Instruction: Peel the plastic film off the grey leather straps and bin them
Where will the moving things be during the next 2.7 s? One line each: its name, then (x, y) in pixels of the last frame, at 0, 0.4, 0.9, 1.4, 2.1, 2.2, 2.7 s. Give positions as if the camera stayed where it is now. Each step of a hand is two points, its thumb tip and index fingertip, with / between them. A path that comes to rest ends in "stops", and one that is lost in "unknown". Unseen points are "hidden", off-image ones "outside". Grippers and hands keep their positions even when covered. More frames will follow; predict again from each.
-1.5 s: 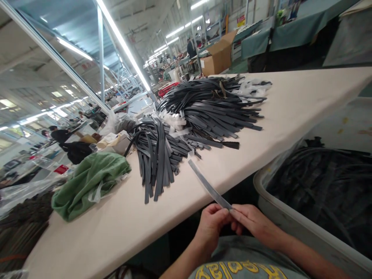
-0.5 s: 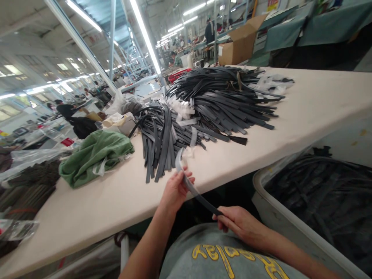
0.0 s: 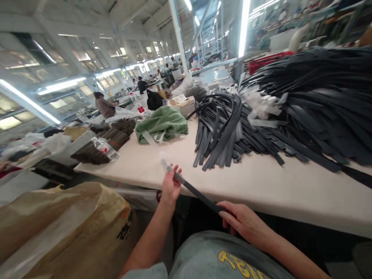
grey leather strap: (199, 195) (219, 208) (226, 216) (221, 212) (219, 190) (217, 190) (232, 224)
clear plastic film sleeve: (161, 157) (182, 178) (194, 187) (200, 191) (206, 181) (206, 181) (228, 218)
left hand: (174, 167)/(172, 165) (212, 198)/(213, 201) (228, 215)/(229, 217) (241, 227)/(241, 228) (248, 211)/(247, 216) (242, 206)/(243, 207) (209, 159)/(213, 157)
right hand: (220, 212)/(219, 219) (249, 235)/(261, 251) (260, 247)/(268, 262) unknown

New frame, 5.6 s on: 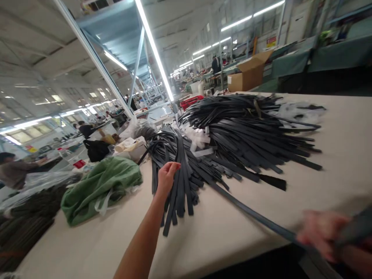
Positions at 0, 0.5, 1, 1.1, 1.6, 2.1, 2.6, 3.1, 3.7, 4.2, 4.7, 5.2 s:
grey leather strap: hidden hidden (276, 228) (267, 242) (236, 226) (254, 218) (266, 210) (302, 273) (316, 276) (319, 276) (318, 277) outside
clear plastic film sleeve: (202, 153) (212, 150) (200, 201) (203, 220) (223, 256) (231, 213) (235, 209) (225, 198) (225, 201) (228, 201) (237, 200) (248, 191)
clear plastic film sleeve: hidden hidden (194, 162) (194, 168) (204, 188) stops
left hand: (176, 163)/(179, 165) (209, 152)/(207, 153) (200, 200)/(207, 200) (200, 212)/(210, 211) (211, 232)/(223, 231) (189, 219)/(193, 203) (251, 231)/(245, 233) (234, 198)/(236, 202) (240, 202)/(241, 206) (245, 203)/(246, 207) (255, 208)/(254, 210) (293, 235)/(287, 234)

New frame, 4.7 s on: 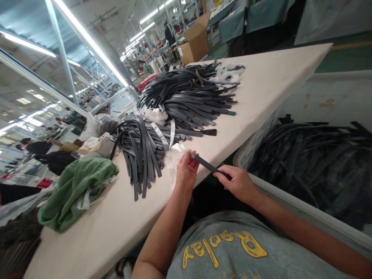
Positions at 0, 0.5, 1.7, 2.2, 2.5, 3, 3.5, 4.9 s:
grey leather strap: (218, 171) (217, 176) (195, 183) (118, 225) (155, 227) (97, 246) (85, 232) (153, 237)
clear plastic film sleeve: (178, 150) (179, 141) (176, 139) outside (103, 257) outside outside (121, 248)
left hand: (189, 151)/(190, 152) (202, 155)/(204, 157) (176, 159)/(179, 158) (85, 240)/(84, 238) (135, 231)/(139, 233) (22, 278)/(28, 274) (39, 252)/(47, 252) (156, 238)/(160, 232)
right hand: (215, 172)/(216, 179) (220, 179)/(221, 189) (206, 198)/(204, 202) (164, 222)/(173, 228) (191, 222)/(204, 223) (139, 234)/(144, 218) (110, 243)/(117, 240) (182, 240)/(196, 241)

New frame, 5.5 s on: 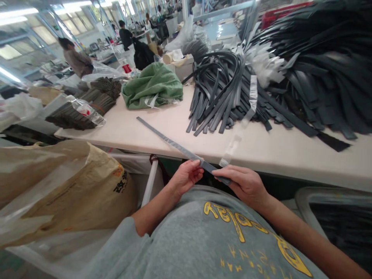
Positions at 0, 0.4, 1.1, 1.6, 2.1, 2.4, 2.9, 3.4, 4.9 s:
grey leather strap: (189, 154) (191, 167) (229, 203) (319, 222) outside outside hidden hidden hidden
clear plastic film sleeve: (173, 143) (185, 161) (229, 203) (319, 222) outside outside hidden hidden hidden
clear plastic film sleeve: (245, 122) (245, 122) (245, 122) (245, 122) (245, 122) (245, 122) (247, 125) (253, 125) (182, 121)
left hand: (201, 161)/(201, 162) (170, 142)/(176, 140) (234, 170)/(237, 171) (338, 210)/(331, 210) (316, 245)/(310, 241) (232, 188)/(227, 183) (234, 170)/(231, 167) (232, 163)/(233, 166) (183, 116)/(185, 113)
right hand: (224, 176)/(211, 175) (217, 176)/(209, 178) (304, 147)/(285, 145) outside/(367, 178) unknown

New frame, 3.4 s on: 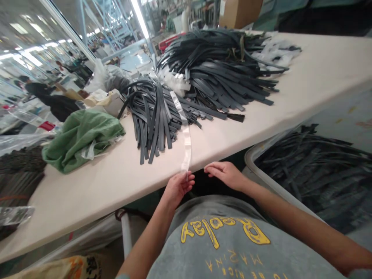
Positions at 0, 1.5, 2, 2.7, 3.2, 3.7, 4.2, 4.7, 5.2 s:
clear plastic film sleeve: (186, 130) (128, 157) (159, 139) (163, 142) (159, 145) (160, 147) (161, 152) (149, 167) (154, 169)
grey leather strap: hidden (205, 107) (213, 163) (220, 169) (221, 175) (218, 177) (211, 180) (208, 186) (206, 188)
left hand: (187, 172)/(190, 173) (123, 155)/(122, 152) (177, 134)/(179, 132) (186, 146)/(187, 148) (160, 151)/(164, 149) (166, 156)/(169, 153) (172, 168)/(174, 167) (181, 180)/(184, 178) (186, 185)/(189, 185)
right hand: (207, 167)/(204, 170) (217, 110)/(216, 113) (227, 169)/(232, 174) (219, 170)/(214, 160) (203, 169)/(205, 178) (201, 173)/(206, 182) (201, 180)/(196, 176) (205, 185)/(196, 174) (199, 186)/(190, 176)

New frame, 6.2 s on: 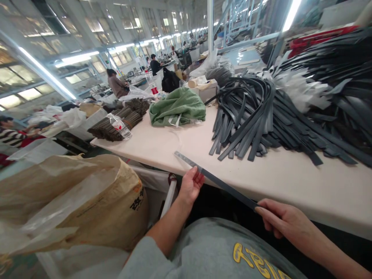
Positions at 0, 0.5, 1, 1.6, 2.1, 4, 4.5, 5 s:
clear plastic film sleeve: (183, 158) (194, 161) (208, 170) (222, 174) (231, 213) hidden hidden hidden
grey leather strap: (227, 187) (230, 195) (234, 195) (235, 186) (231, 213) hidden hidden hidden
left hand: (196, 167)/(195, 169) (220, 186)/(220, 188) (239, 199)/(239, 199) (260, 212)/(258, 211) (185, 143)/(190, 140) unknown
right hand: (255, 209)/(257, 219) (257, 221)/(259, 230) (276, 235)/(280, 248) (281, 232)/(262, 221) unknown

